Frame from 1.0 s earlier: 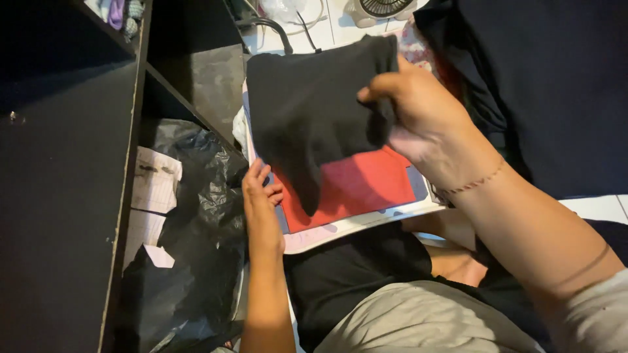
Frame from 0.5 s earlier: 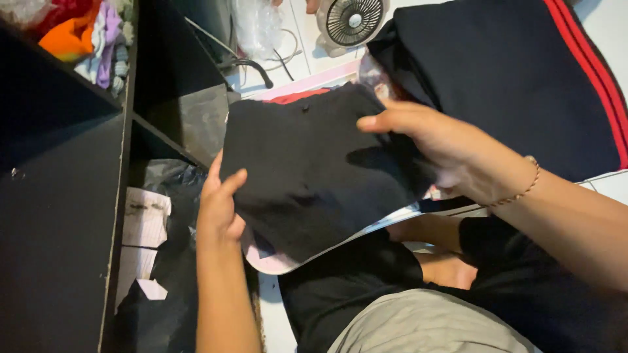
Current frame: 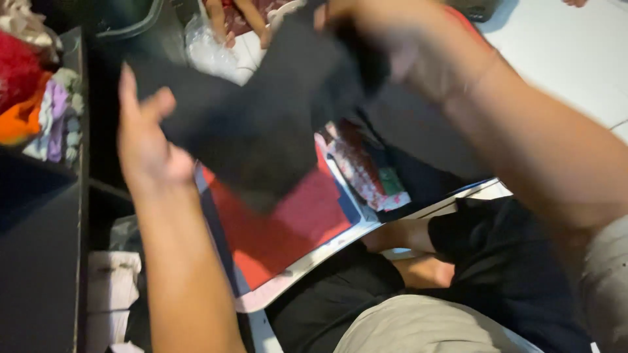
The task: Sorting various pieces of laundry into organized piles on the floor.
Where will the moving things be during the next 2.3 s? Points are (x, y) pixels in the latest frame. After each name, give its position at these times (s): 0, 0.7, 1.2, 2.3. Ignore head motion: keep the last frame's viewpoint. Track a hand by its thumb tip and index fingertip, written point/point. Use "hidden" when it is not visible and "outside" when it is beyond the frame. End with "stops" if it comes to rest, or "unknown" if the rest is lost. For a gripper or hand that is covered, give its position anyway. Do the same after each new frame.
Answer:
folded black shirt: (263, 113) (464, 110) (443, 117) (443, 117)
left hand: (171, 108)/(134, 66) (398, 146)/(380, 101) (445, 87)/(438, 52) (424, 97)/(399, 79)
right hand: (334, 46)/(311, 19) (554, 98)/(552, 60) (465, 47)/(464, 20) (461, 67)/(471, 38)

